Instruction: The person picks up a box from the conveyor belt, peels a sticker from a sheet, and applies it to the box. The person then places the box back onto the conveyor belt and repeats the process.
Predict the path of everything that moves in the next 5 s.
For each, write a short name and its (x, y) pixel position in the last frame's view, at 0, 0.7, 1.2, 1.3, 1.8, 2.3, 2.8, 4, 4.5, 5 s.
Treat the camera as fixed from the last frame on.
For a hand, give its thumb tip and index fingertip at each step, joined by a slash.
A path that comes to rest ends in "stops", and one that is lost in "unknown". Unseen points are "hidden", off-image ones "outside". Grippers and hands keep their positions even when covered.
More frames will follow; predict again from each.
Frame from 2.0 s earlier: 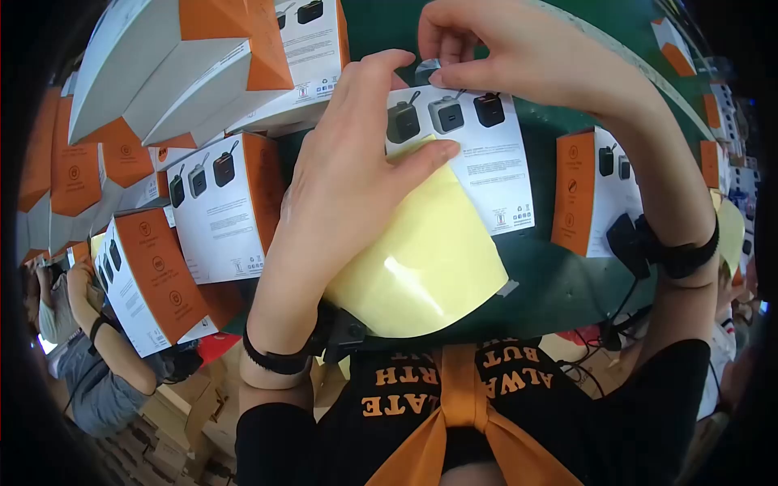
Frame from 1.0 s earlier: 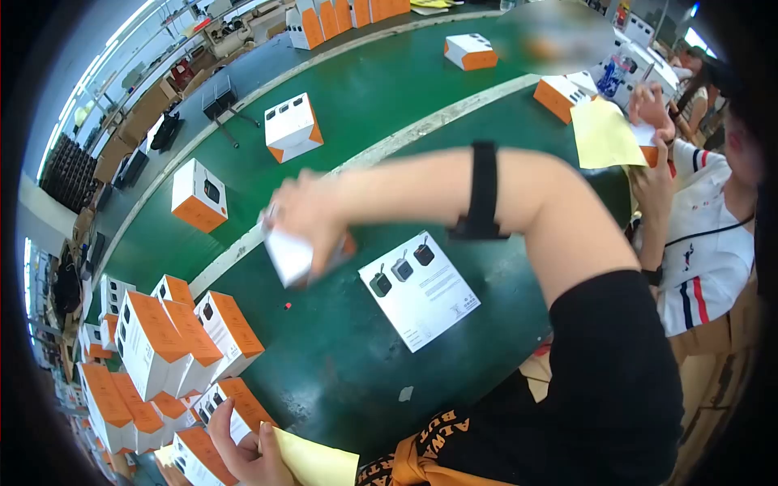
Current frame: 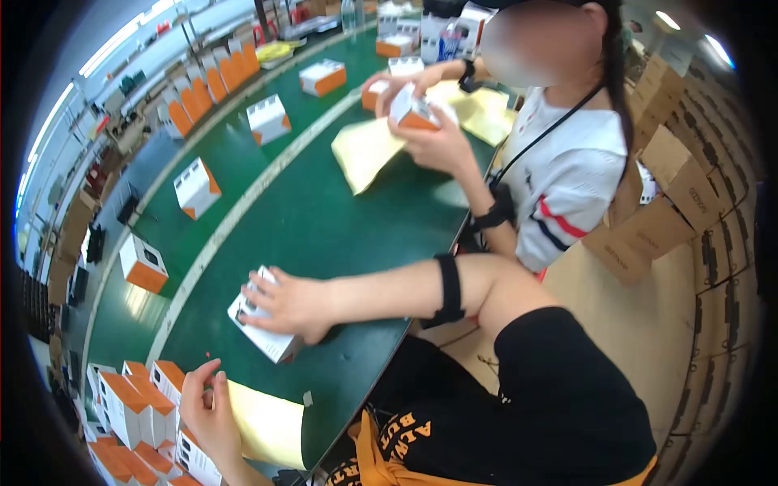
yellow sticker sheet: (265, 425) (223, 447) (242, 440) (248, 447) (261, 440) (253, 440) (256, 400) (266, 378) (227, 411) (230, 447)
white and orange speaker box: (265, 318) (229, 355) (186, 402) (186, 402) (186, 402) (186, 402) (247, 338) (303, 324) (288, 330) (207, 178)
clear round sticker: hidden hidden hidden hidden hidden hidden (233, 304) (251, 303) hidden hidden
left hand: (218, 376)/(215, 365) (211, 449)/(183, 421) (219, 427)/(196, 414) (226, 428)/(209, 417) (232, 420)/(229, 416) (213, 399)/(215, 400) (229, 345)/(226, 350) (250, 324)/(237, 308) (200, 362)/(177, 340) (197, 396)/(181, 379)
right hand: (303, 339)/(244, 316) (224, 418)/(217, 402) (215, 423)/(198, 389) (231, 420)/(217, 393) (230, 409)/(241, 402) (255, 385)/(222, 386) (236, 297)/(225, 298) (256, 298)/(253, 293) (298, 347)/(234, 326) (144, 258)/(118, 274)

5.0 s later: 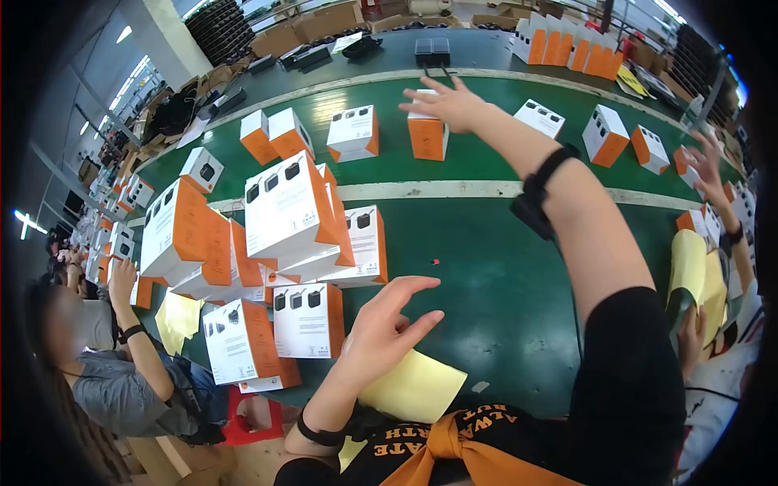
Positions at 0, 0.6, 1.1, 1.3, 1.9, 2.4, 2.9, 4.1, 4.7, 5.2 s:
yellow sticker sheet: (413, 386) (404, 415) (431, 396) (461, 407) (481, 422) (480, 410) (443, 376) (430, 378) (429, 368) (423, 373)
white and orange speaker box: (427, 128) (508, 360) (488, 353) (488, 353) (488, 353) (488, 353) (489, 345) (493, 336) (502, 178) (521, 154)
left hand: (439, 316)/(434, 283) (445, 349)/(452, 298) (432, 309)/(424, 300) (466, 368)/(463, 351) (476, 389)/(483, 385) (479, 370)/(486, 365) (479, 318)/(477, 301) (445, 314)/(435, 279) (450, 290)/(444, 250) (434, 317)/(439, 287)
right hand: (449, 120)/(408, 102) (498, 336)/(493, 280) (480, 300)/(485, 292) (487, 382)/(487, 341) (519, 397)/(510, 395) (511, 381)/(514, 376) (518, 308)/(520, 299) (490, 352)/(500, 305) (510, 202)/(490, 162) (506, 192)/(486, 171)

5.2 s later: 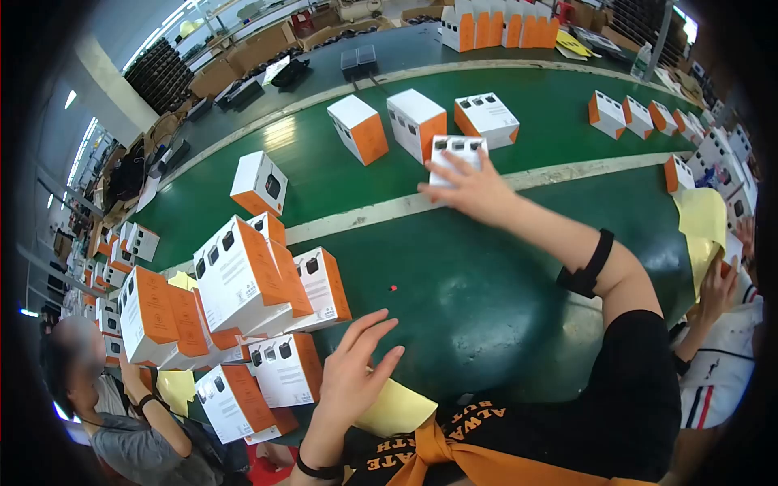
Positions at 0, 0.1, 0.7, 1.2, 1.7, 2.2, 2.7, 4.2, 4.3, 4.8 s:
yellow sticker sheet: (395, 408) (395, 407) (389, 403) (381, 404) (388, 429) (501, 455) (485, 449) (481, 445) (481, 445) (466, 393)
white and orange speaker box: (457, 160) (470, 155) (535, 129) (535, 129) (535, 129) hidden hidden hidden hidden hidden
white and orange speaker box: (416, 124) (416, 124) (439, 119) (406, 313) (385, 319) stops
white and orange speaker box: (357, 129) (357, 129) (357, 129) (400, 121) (490, 297) (487, 366) (487, 366) (487, 366) (487, 366) (495, 340)
left hand: (394, 353)/(393, 324) (389, 352)/(389, 324) (381, 347)/(381, 322) (416, 361)/(395, 311) (368, 362)/(365, 345) (475, 433)/(478, 418) (477, 445)/(479, 429) (472, 429)/(470, 424) (470, 428)/(470, 421) (476, 322)/(465, 300)
right hand: (452, 200)/(426, 184) (468, 189)/(440, 171) (429, 121)/(427, 88) (385, 115)/(399, 83) (486, 278)/(476, 270) (535, 416)/(530, 418) (502, 425)/(493, 419) (493, 428)/(491, 429) (493, 428)/(493, 432) (531, 313)/(529, 302)

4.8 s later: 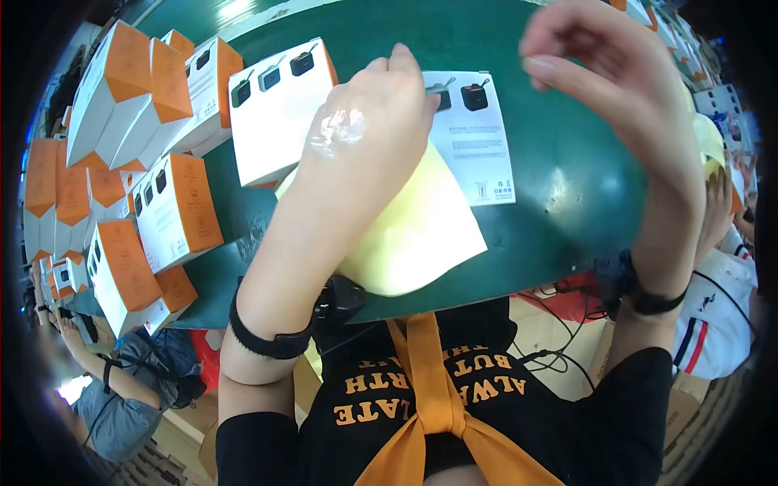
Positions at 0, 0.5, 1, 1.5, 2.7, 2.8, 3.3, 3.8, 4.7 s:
yellow sticker sheet: (411, 231) (414, 226) (415, 228) (310, 264) (220, 257) (250, 318) (372, 399) (385, 412) (372, 399)
clear round sticker: (525, 67) (445, 82) (439, 88) hidden hidden hidden hidden hidden hidden
left hand: (431, 94)/(412, 60) (438, 133)/(413, 86) (442, 133)/(416, 81) (347, 144)/(313, 64) unknown
right hand: (539, 65)/(533, 47) (452, 76)/(454, 72) (453, 80)/(458, 70) (464, 238)/(421, 127) (323, 341)/(290, 148) (346, 290)/(377, 46) (399, 352)/(418, 174) (452, 413)/(459, 400) (463, 307)/(450, 346)

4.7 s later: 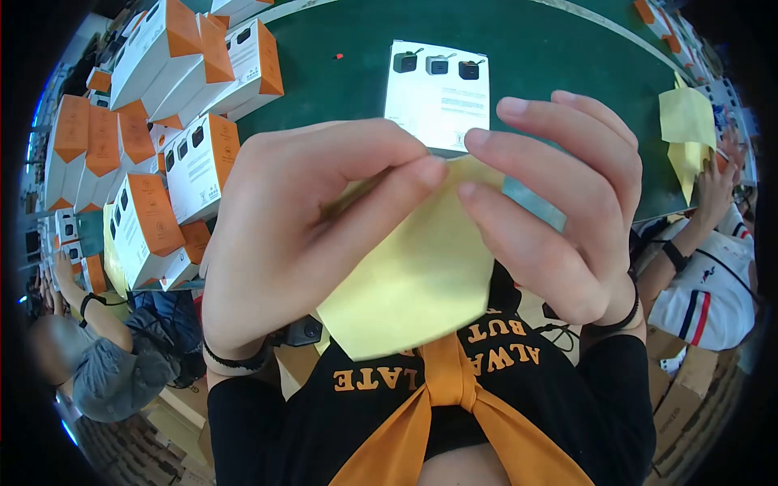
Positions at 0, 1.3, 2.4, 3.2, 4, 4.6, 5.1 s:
yellow sticker sheet: (411, 267) (395, 166) (315, 185) (289, 177) (436, 140) (427, 171) (365, 163)
white and orange speaker box: (438, 97) (444, 103) (439, 101) outside hidden hidden hidden
white and orange speaker box: hidden hidden outside outside (432, 54) stops
left hand: (418, 171)/(403, 186) (417, 98)/(405, 72) (320, 100)/(299, 61) (269, 103)/(261, 85) (409, 145)/(404, 92) (418, 102)/(423, 92) (415, 71)/(409, 60)
right hand: (482, 189)/(477, 185) (444, 54)/(442, 45) (459, 148)/(425, 55) outside (491, 133)/(493, 103) (485, 127)/(479, 86) (521, 46)/(523, 29)

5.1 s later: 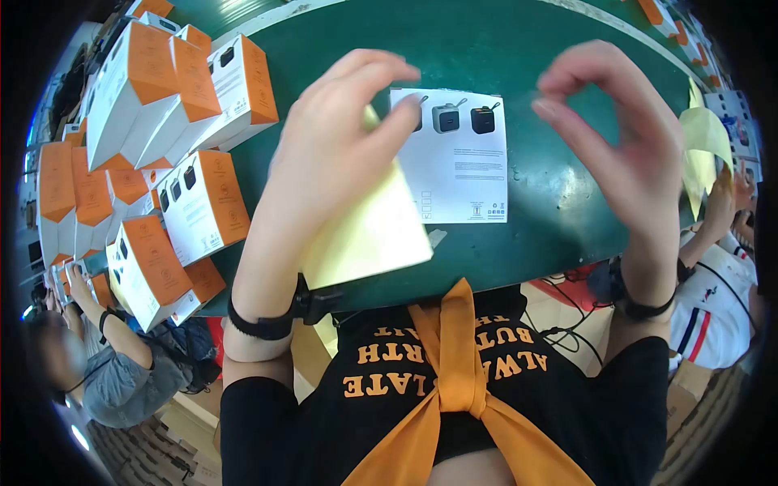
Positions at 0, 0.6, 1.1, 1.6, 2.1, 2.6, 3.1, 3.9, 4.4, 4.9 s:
yellow sticker sheet: (371, 225) (375, 217) (376, 215) (314, 271) (273, 321) (276, 258) (279, 242) (425, 326) (436, 358) (443, 351)
white and orange speaker box: (452, 156) (457, 161) (458, 163) (439, 161) outside outside stops
white and orange speaker box: hidden hidden hidden outside outside (419, 36) (391, 109) (341, 139) (308, 161) (308, 161)
white and orange speaker box: hidden hidden hidden hidden hidden hidden outside (496, 140) stops
clear round sticker: (535, 102) (453, 99) (446, 96) hidden hidden hidden hidden hidden hidden hidden
left hand: (425, 116)/(417, 96) (432, 123)/(422, 106) (431, 122)/(421, 105) (357, 167)/(331, 107) (280, 200)/(273, 152) (259, 107)/(270, 112) (428, 196)/(433, 117) (345, 138)/(346, 133) (371, 358)/(372, 320) (415, 311)/(426, 270)
right hand: (556, 102)/(563, 85) (455, 90)/(456, 86) (460, 94)/(465, 85) (441, 233)/(436, 107) outside (450, 32)/(428, 11) outside (448, 330)/(468, 274) (551, 245)/(615, 167) (486, 276)/(477, 295)

